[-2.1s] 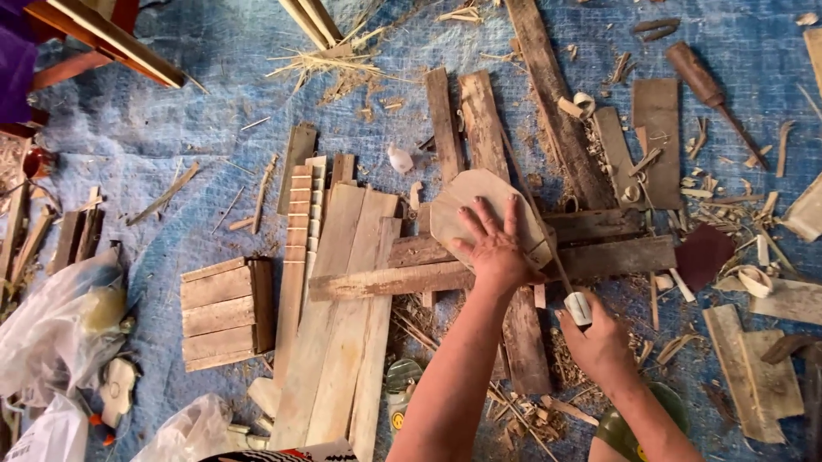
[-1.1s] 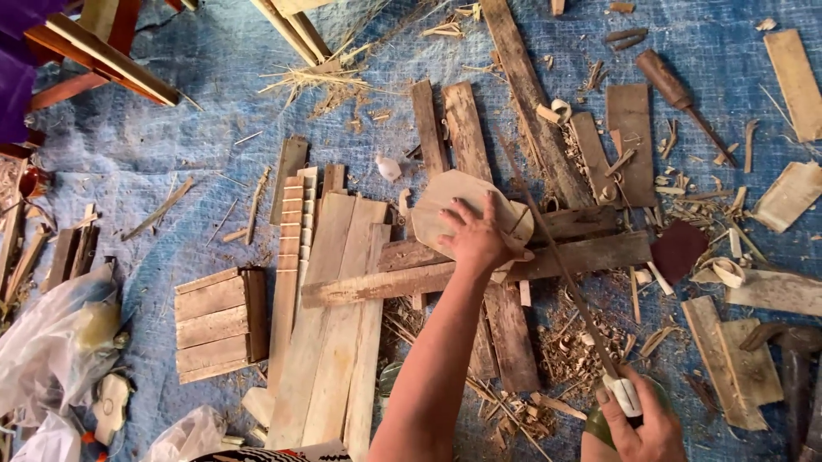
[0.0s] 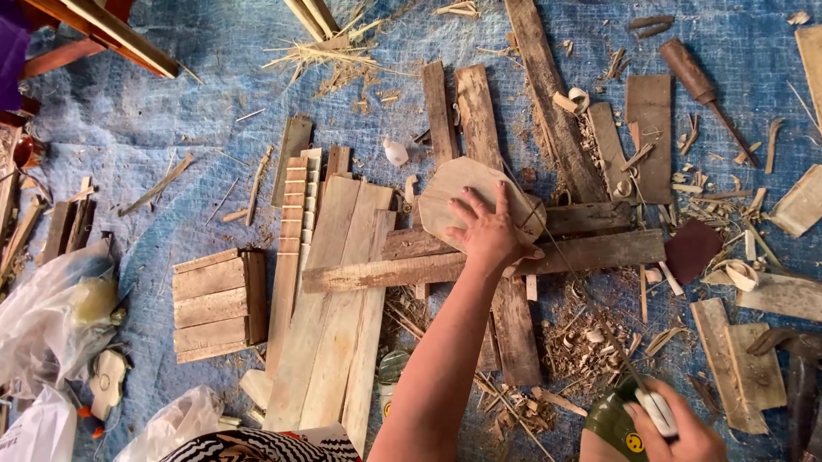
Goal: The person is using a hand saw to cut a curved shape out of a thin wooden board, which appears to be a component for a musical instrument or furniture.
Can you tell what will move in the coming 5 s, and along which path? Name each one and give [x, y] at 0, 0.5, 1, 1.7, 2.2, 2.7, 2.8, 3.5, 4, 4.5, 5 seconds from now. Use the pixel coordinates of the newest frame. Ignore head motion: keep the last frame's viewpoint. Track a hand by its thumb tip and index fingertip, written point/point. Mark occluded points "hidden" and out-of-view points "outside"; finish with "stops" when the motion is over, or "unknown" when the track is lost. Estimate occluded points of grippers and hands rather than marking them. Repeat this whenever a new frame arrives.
hand saw with white and black handle: [597, 318] [571, 280] [564, 263] [559, 247] [553, 231] [550, 221] [556, 237] [551, 214] [618, 206] [736, 241] [718, 228]
rounded thin wooden board: [479, 209] [478, 206] [483, 206] [482, 203] [480, 202] [482, 200] [483, 201] [485, 202] [512, 218] stops
left hand: [542, 252]/[502, 180] [540, 252]/[504, 178] [543, 249]/[507, 179] [539, 252]/[508, 177] [537, 242]/[507, 176] [540, 252]/[508, 177] [538, 253]/[509, 177] [529, 250]/[518, 182] [470, 295]/[450, 267] [460, 261]/[437, 218] [450, 258]/[447, 223]
right hand: [635, 420]/[646, 385] [601, 369]/[613, 335] [593, 356]/[606, 324] [579, 337]/[595, 309] [563, 312]/[578, 287] [559, 303]/[574, 277] [573, 329]/[588, 297] [560, 304]/[571, 284] [609, 324]/[621, 306] [710, 341]/[746, 322] [619, 248]/[618, 256]

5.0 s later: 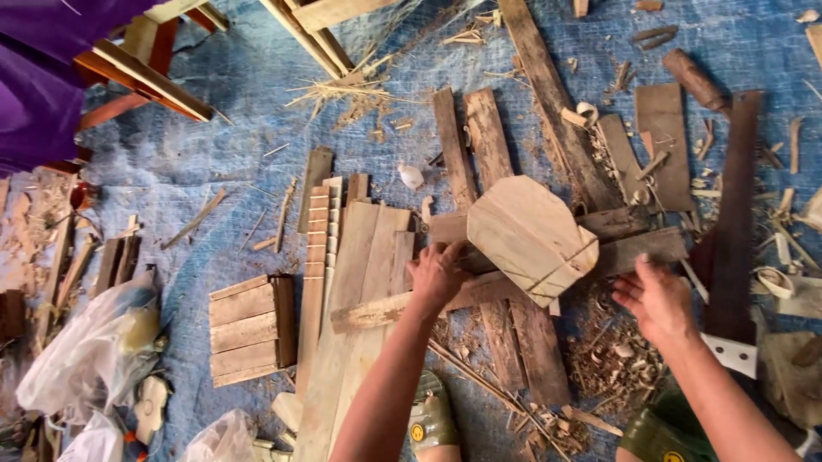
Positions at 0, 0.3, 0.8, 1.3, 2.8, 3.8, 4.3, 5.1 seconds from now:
hand saw with white and black handle: [732, 250] [732, 250] [732, 250] [732, 250] [732, 250] [758, 266] [747, 229] [625, 295]
rounded thin wooden board: [530, 237] [530, 237] [545, 233] [634, 270] [505, 242] [498, 230] [499, 225] [502, 223]
long narrow plank with a pale end: [511, 281] [507, 279] [510, 283] [497, 268] [507, 226] [490, 238] stops
left hand: [469, 275]/[464, 239] [467, 312]/[458, 280] [459, 314]/[453, 287] [467, 293]/[458, 246] [534, 281]/[499, 214] [527, 208]/[496, 190] [529, 207]/[499, 187] [535, 205]/[507, 183]
right hand: [641, 261]/[640, 269] [641, 257]/[674, 238] [562, 268]/[595, 223] [699, 304]/[669, 279] [537, 230]/[539, 212] [731, 409]/[785, 372] [737, 419]/[760, 411] [686, 415]/[719, 389]

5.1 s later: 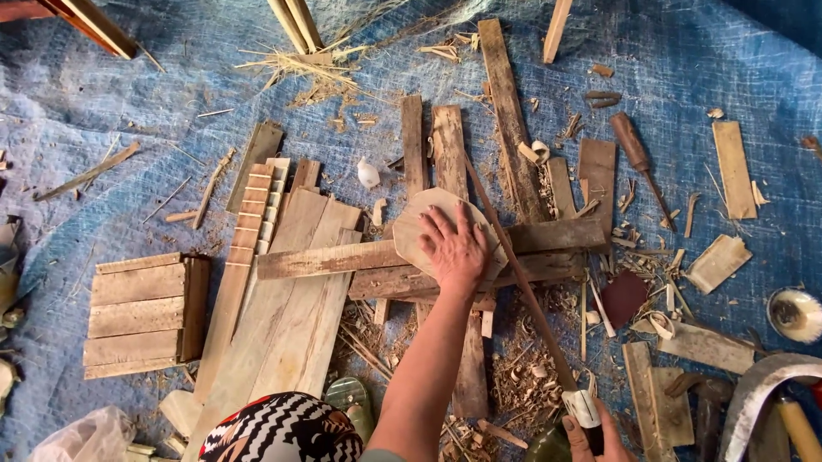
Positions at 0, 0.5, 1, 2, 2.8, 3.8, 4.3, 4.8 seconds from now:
hand saw with white and black handle: [537, 314] [528, 318] [521, 326] [516, 309] [517, 307] [518, 289] [511, 269] [501, 247]
right hand: [567, 421]/[592, 398] [556, 420]/[576, 399] [549, 437]/[558, 403] [535, 412]/[551, 387] [531, 407]/[547, 381] [533, 392]/[549, 359] [527, 361]/[544, 330] [518, 333]/[532, 308]

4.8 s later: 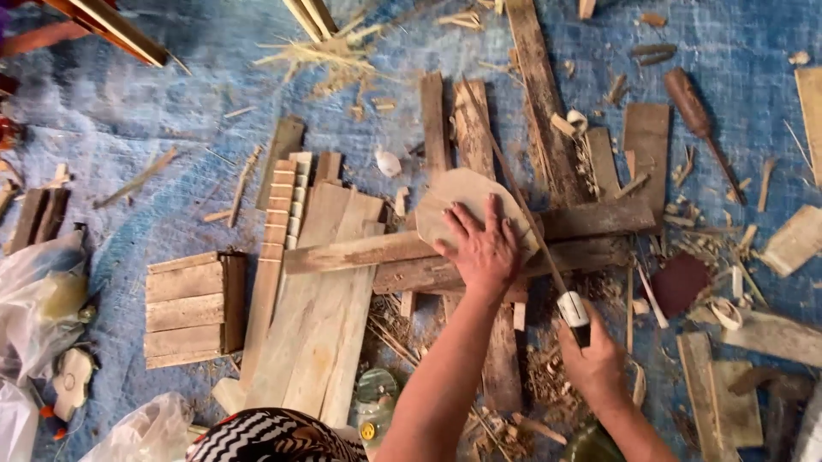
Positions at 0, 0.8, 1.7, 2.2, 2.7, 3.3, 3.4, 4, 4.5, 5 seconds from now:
hand saw with white and black handle: [537, 237] [570, 313] [556, 291] [548, 271] [544, 263] [549, 257] [542, 248] [559, 301] [556, 294] [549, 283]
right hand: [565, 328]/[581, 301] [599, 426]/[624, 399] [576, 399]/[599, 369] [566, 365]/[588, 331] [564, 355]/[582, 320] [572, 351]/[588, 318] [562, 332]/[577, 304] [579, 404]/[601, 374] [575, 397]/[597, 365] [563, 377]/[582, 344]

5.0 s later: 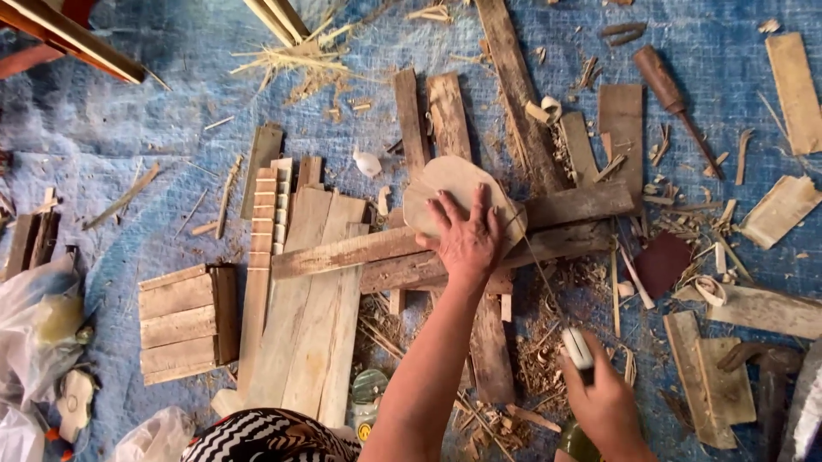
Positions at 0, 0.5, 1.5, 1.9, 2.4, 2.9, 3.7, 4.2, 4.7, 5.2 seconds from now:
hand saw with white and black handle: [542, 272] [534, 263] [539, 248] [556, 287] [546, 262] [567, 302] [531, 258] [530, 263] [546, 282] [546, 259]
left hand: [497, 209]/[480, 184] [493, 209]/[479, 184] [511, 208]/[480, 185] [504, 210]/[482, 186] [504, 213]/[487, 189] [506, 212]/[485, 186] [505, 214]/[471, 184] [518, 257]/[476, 197] [498, 256]/[476, 194] [493, 255]/[488, 189]
right hand: [562, 365]/[579, 331] [563, 355]/[571, 319] [559, 340]/[575, 304] [583, 395]/[601, 357] [570, 364]/[592, 320] [591, 410]/[611, 377] [555, 362]/[570, 321] [553, 357]/[571, 318] [569, 391]/[589, 351] [570, 362]/[592, 323]

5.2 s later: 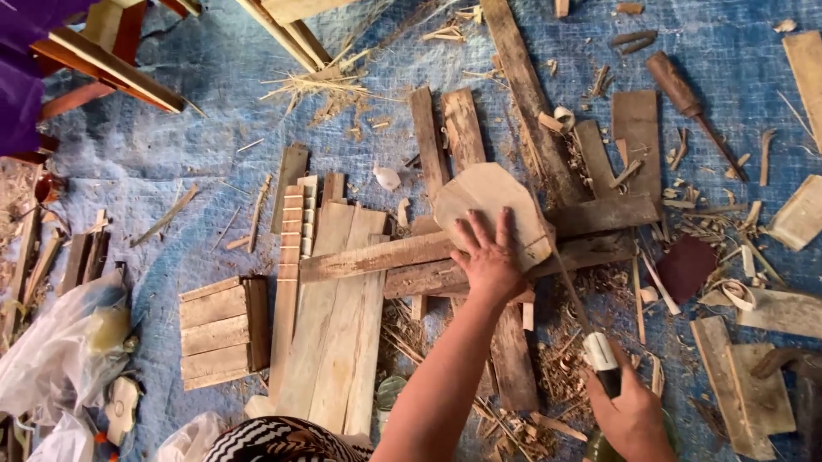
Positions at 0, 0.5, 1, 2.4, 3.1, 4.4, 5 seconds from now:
hand saw with white and black handle: [565, 276] [557, 284] [542, 305] [565, 310] [533, 244] [536, 254] [544, 276]
rounded thin wooden board: [492, 219] [485, 222] [460, 230] [471, 228] stops
left hand: [511, 270]/[506, 205] [504, 279]/[498, 209] [523, 288]/[468, 220] [487, 260]/[483, 210] [490, 250]/[483, 208] [492, 254]/[490, 207] [490, 256]/[488, 209]
right hand: [590, 381]/[612, 342] [575, 385]/[593, 347] [572, 408]/[585, 364] [594, 414]/[611, 375] [560, 339]/[577, 300] [558, 341]/[570, 302] [565, 371]/[585, 330]

